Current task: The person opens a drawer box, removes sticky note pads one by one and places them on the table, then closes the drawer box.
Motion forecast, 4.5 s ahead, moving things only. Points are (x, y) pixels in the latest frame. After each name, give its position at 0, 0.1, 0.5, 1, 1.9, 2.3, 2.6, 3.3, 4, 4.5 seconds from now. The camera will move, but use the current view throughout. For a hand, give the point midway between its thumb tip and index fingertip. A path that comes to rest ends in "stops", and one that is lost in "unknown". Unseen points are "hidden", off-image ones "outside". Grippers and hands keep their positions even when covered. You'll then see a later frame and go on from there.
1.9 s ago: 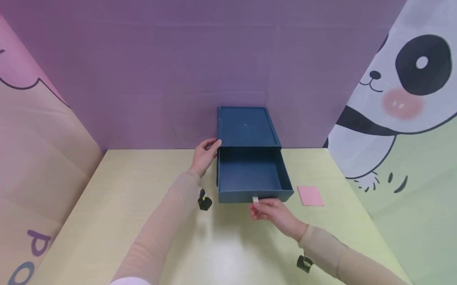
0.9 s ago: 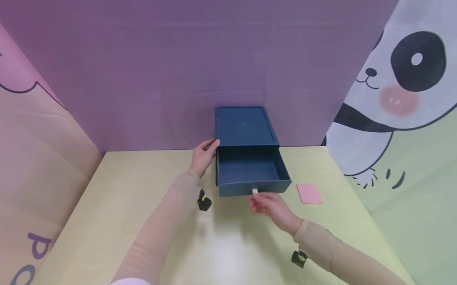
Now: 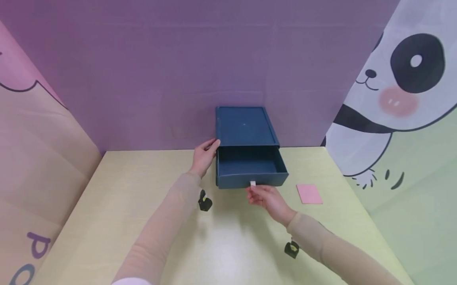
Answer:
dark blue drawer with white pull tab: (252, 180) (252, 179) (251, 177) (250, 173) (249, 165) (249, 162) (248, 159) (249, 157) (248, 154) hidden
right hand: (249, 190) (249, 189) (248, 186) (247, 182) (246, 173) (246, 170) (244, 168) (246, 164) (245, 162) unknown

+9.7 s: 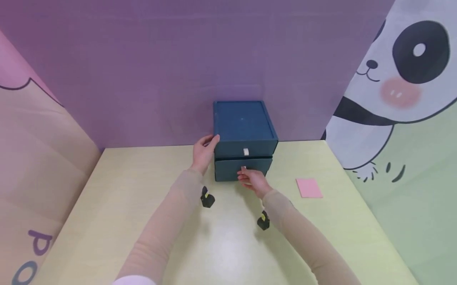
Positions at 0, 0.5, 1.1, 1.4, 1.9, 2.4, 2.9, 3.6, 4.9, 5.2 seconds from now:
dark blue drawer with white pull tab: (243, 166) (244, 168) (245, 171) (245, 172) (245, 173) (245, 174) (245, 176) (245, 178) (246, 180) (246, 182)
right hand: (240, 170) (241, 173) (243, 177) (242, 178) (242, 179) (242, 181) (242, 182) (243, 184) (244, 187) (244, 189)

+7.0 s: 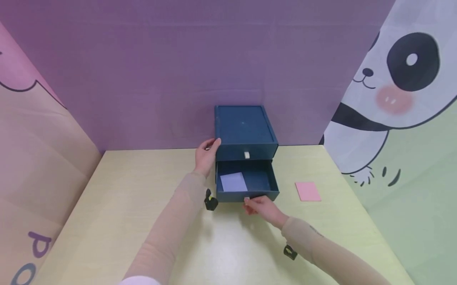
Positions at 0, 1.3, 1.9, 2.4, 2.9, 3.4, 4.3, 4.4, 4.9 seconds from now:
dark blue drawer with white pull tab: (247, 196) (249, 203) (248, 204) (248, 206) stops
right hand: (245, 203) (248, 211) (247, 214) (247, 215) (247, 216) (247, 218) (249, 229) (249, 232) (244, 224)

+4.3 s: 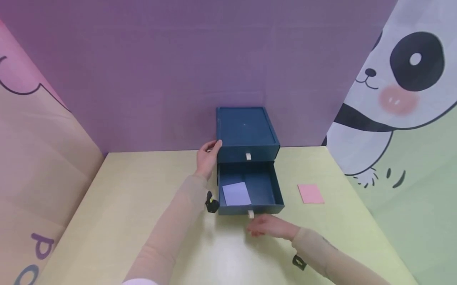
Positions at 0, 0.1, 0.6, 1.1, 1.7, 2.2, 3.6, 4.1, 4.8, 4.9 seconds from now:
right hand: (249, 229) (249, 232) (244, 223) (237, 189) (228, 176) (227, 175) (240, 192) (240, 192) (243, 188) (244, 188)

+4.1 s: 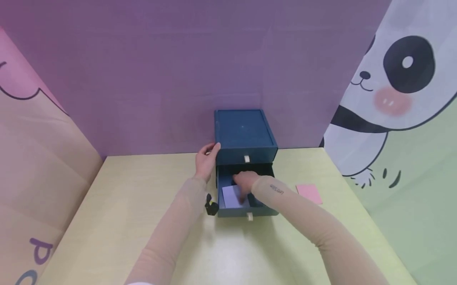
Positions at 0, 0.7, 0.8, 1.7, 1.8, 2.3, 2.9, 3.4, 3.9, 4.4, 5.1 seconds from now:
lavender sticky note pad: (236, 196) (237, 195) (237, 194) (239, 195) (238, 194) (237, 190) (240, 181) (246, 179) (257, 174) (271, 177) (295, 185)
right hand: (239, 193) (242, 189) (243, 189) (244, 188) (244, 187) (242, 182) (246, 173) (251, 170) (263, 166) (276, 169) (299, 179)

